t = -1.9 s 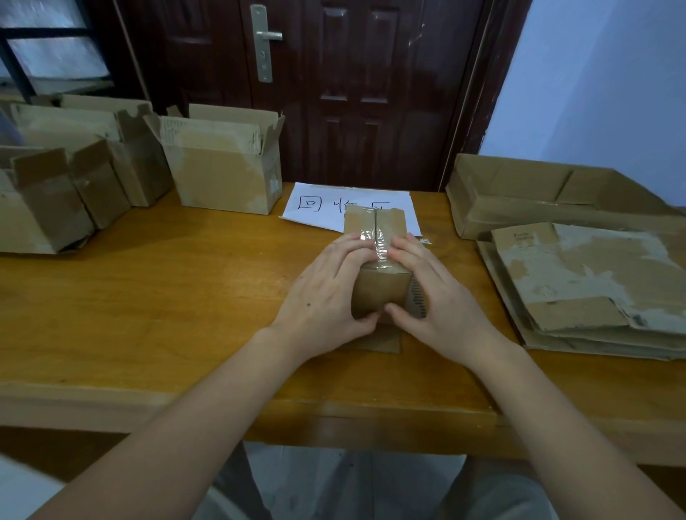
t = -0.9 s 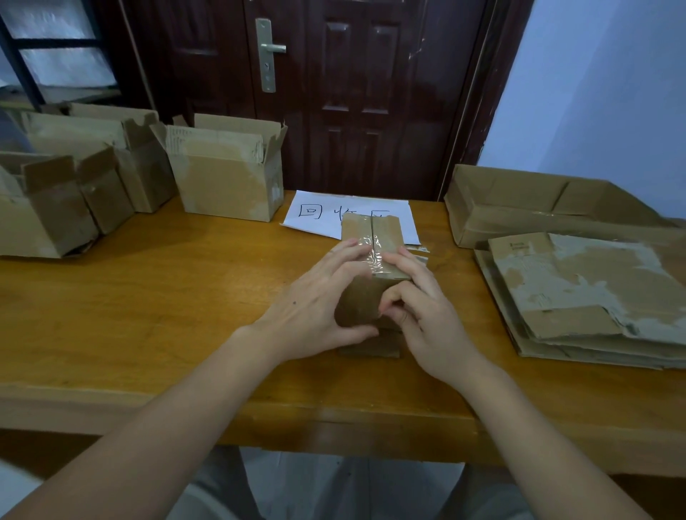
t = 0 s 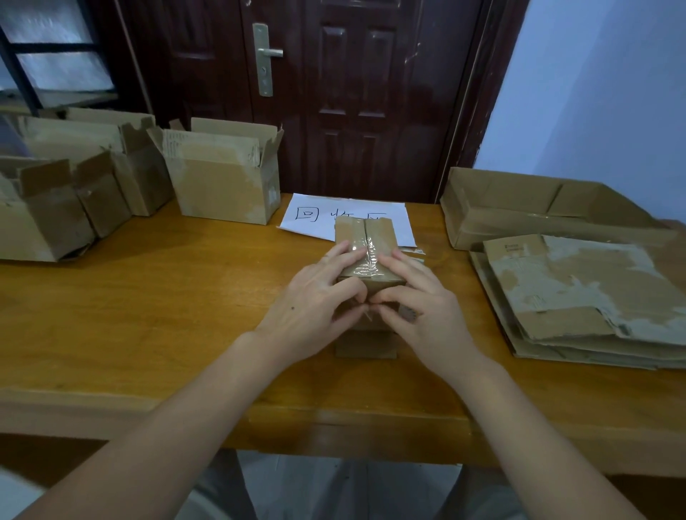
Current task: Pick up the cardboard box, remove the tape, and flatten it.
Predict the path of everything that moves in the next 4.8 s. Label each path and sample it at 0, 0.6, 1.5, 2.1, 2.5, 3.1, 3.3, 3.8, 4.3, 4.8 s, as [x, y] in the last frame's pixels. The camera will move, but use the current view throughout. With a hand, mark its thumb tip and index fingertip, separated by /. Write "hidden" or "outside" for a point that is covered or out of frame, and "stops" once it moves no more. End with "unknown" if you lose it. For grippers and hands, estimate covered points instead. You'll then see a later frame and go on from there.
left hand: [363, 308]/[359, 303] [360, 293]/[363, 292] [359, 284]/[362, 286] [359, 282]/[362, 284] [359, 281]/[354, 262] [354, 274]/[363, 274] [350, 265]/[365, 259] [347, 277]/[359, 271] [360, 276]/[361, 273] [392, 299]/[342, 249]
right hand: [378, 308]/[370, 301] [378, 300]/[373, 288] [372, 299]/[371, 290] [376, 295]/[372, 273] [373, 278]/[369, 273] [369, 276]/[365, 265] [364, 287]/[362, 258] [362, 279]/[350, 265] [367, 272]/[359, 264] [350, 272]/[351, 268]

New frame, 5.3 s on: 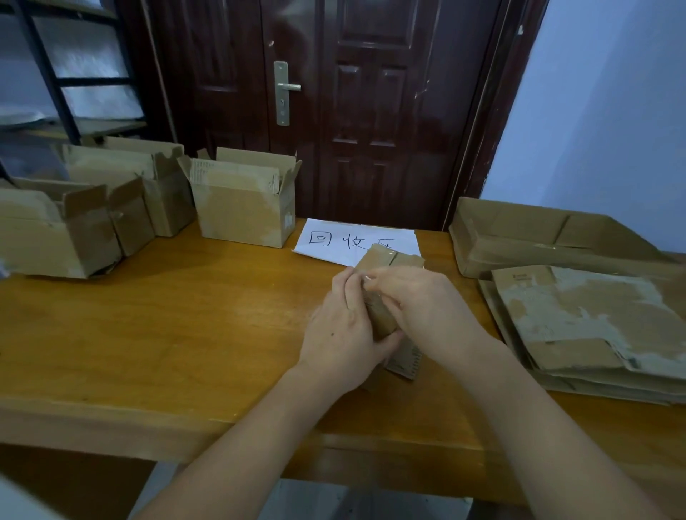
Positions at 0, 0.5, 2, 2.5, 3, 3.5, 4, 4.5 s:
strip of clear packing tape: [373, 276] [376, 279] [376, 269] [386, 271] [396, 263] [406, 262] [416, 257] [417, 250]
left hand: [407, 327]/[361, 270] [401, 329]/[357, 266] [374, 321]/[354, 255] [372, 323]/[354, 258] [376, 323]/[358, 258] [400, 292]/[367, 268] [404, 297]/[373, 262] [401, 296]/[371, 259]
right hand: [373, 297]/[354, 284] [368, 292]/[372, 272] [381, 257]/[382, 264] [366, 262]/[367, 246] [401, 256]/[397, 262] [384, 266]/[388, 259] [425, 242]/[425, 248] [400, 256]/[399, 259]

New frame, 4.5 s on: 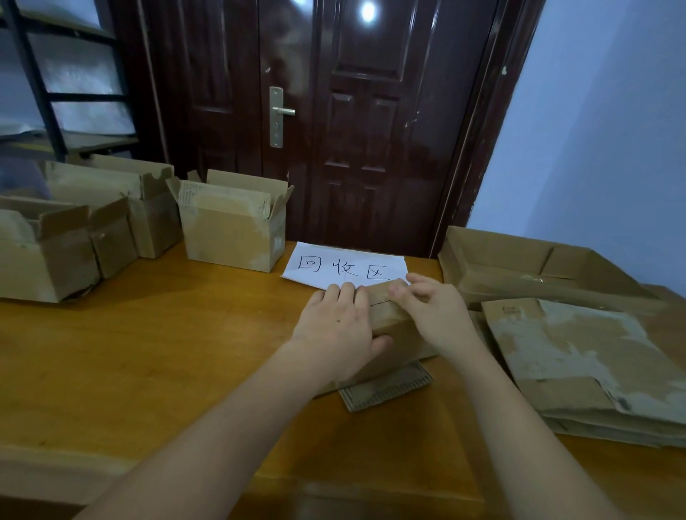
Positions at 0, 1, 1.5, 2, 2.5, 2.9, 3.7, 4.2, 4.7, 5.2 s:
small brown cardboard box: [384, 337] [371, 343] [367, 341] stops
strip of clear packing tape: [407, 282] [406, 294] [418, 305] [417, 309] [421, 312] [419, 321] [420, 333] [424, 329] [484, 266] [482, 259]
left hand: [391, 330]/[361, 289] [429, 331]/[391, 279] [424, 334]/[390, 285] [425, 338]/[391, 284] [422, 338]/[394, 285] [422, 339]/[391, 286] [424, 339]/[393, 287] stops
right hand: [390, 288]/[390, 290] [408, 291]/[410, 283] [424, 294]/[418, 290] [416, 318]/[416, 315] [416, 321]/[413, 312] [418, 329]/[415, 319] [417, 327]/[406, 324] [414, 338]/[418, 325] [484, 267]/[483, 258] [497, 264]/[479, 254]

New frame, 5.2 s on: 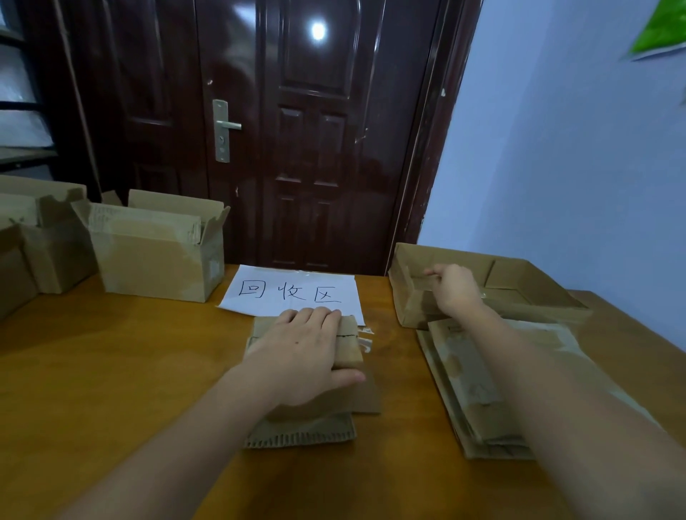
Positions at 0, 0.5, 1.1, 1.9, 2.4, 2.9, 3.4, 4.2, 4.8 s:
small brown cardboard box: [304, 375] [307, 375] [304, 383] [299, 371] [297, 369] [290, 369] [297, 368] [303, 369] [296, 362]
left hand: [367, 372]/[340, 310] [359, 381]/[335, 320] [289, 372]/[299, 324] [299, 369]/[285, 292] [302, 378]/[284, 308] [275, 357]/[273, 335] [298, 361]/[283, 297] [308, 371]/[290, 299] [301, 375]/[277, 290]
right hand: [442, 281]/[424, 272] [332, 357]/[327, 313] [326, 364]/[319, 317] [329, 409]/[313, 379] [298, 401]/[312, 301] [307, 398]/[315, 305] [310, 400]/[313, 311] [331, 369]/[340, 324] [339, 343]/[363, 308]

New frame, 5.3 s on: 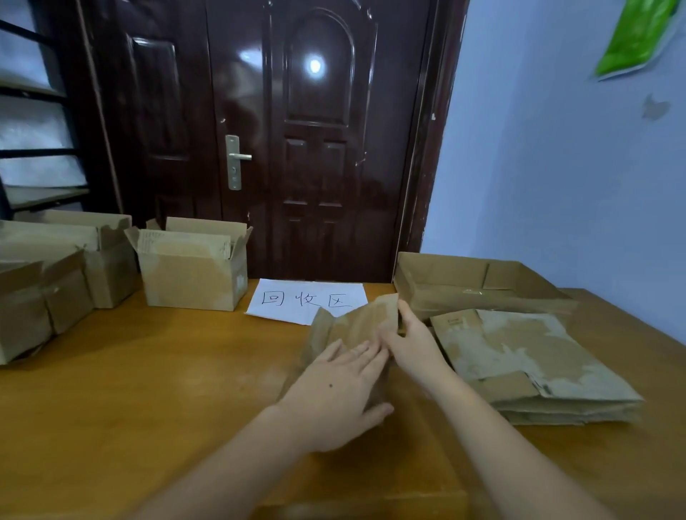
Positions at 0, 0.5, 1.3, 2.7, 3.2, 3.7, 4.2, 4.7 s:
small brown cardboard box: [348, 348] [354, 362] [339, 386] [310, 386] [314, 379] [434, 315] [520, 359] [526, 356]
left hand: [396, 399]/[394, 339] [336, 332]/[315, 301] [330, 366]/[305, 330] [282, 387]/[264, 347] [285, 378]/[272, 351] [411, 326]/[375, 293] [511, 365]/[472, 339] [524, 383]/[489, 338]
right hand: [380, 326]/[395, 297] [393, 344]/[392, 305] [351, 388]/[361, 334] [350, 398]/[355, 402] [352, 374]/[361, 353] [451, 314]/[470, 283] [545, 369]/[552, 345] [545, 363]/[539, 348]

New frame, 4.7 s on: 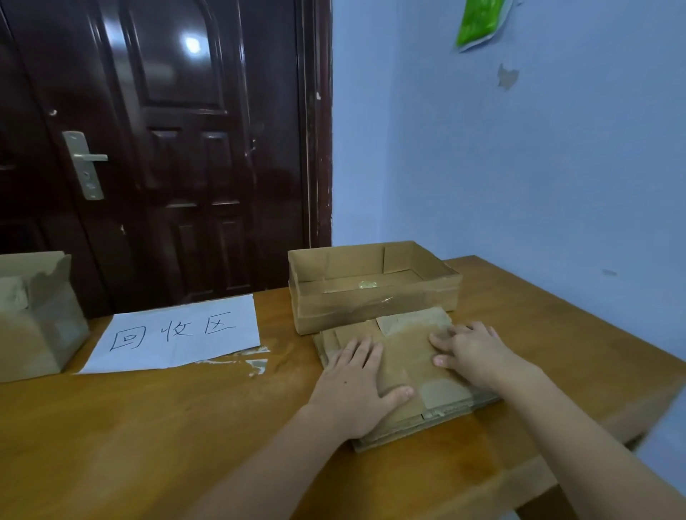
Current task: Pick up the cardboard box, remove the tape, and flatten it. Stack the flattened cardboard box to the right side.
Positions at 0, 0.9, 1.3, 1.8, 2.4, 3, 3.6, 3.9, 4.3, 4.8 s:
small brown cardboard box: [405, 359] [389, 354] stops
open brown cardboard box: outside outside outside outside outside [127, 403] [168, 399] [165, 397] [180, 402] [176, 392]
left hand: [410, 386]/[379, 336] [149, 385]/[137, 338] outside outside outside [11, 383]/[44, 346] [125, 373]/[123, 323] [133, 433]/[112, 319] [147, 432]/[135, 349] [150, 417]/[111, 339]
right hand: [434, 351]/[430, 334] [191, 368]/[184, 333] outside outside outside [206, 347]/[176, 355] [166, 395]/[188, 320] [170, 429]/[185, 315] [178, 424]/[193, 334] [179, 414]/[207, 328]

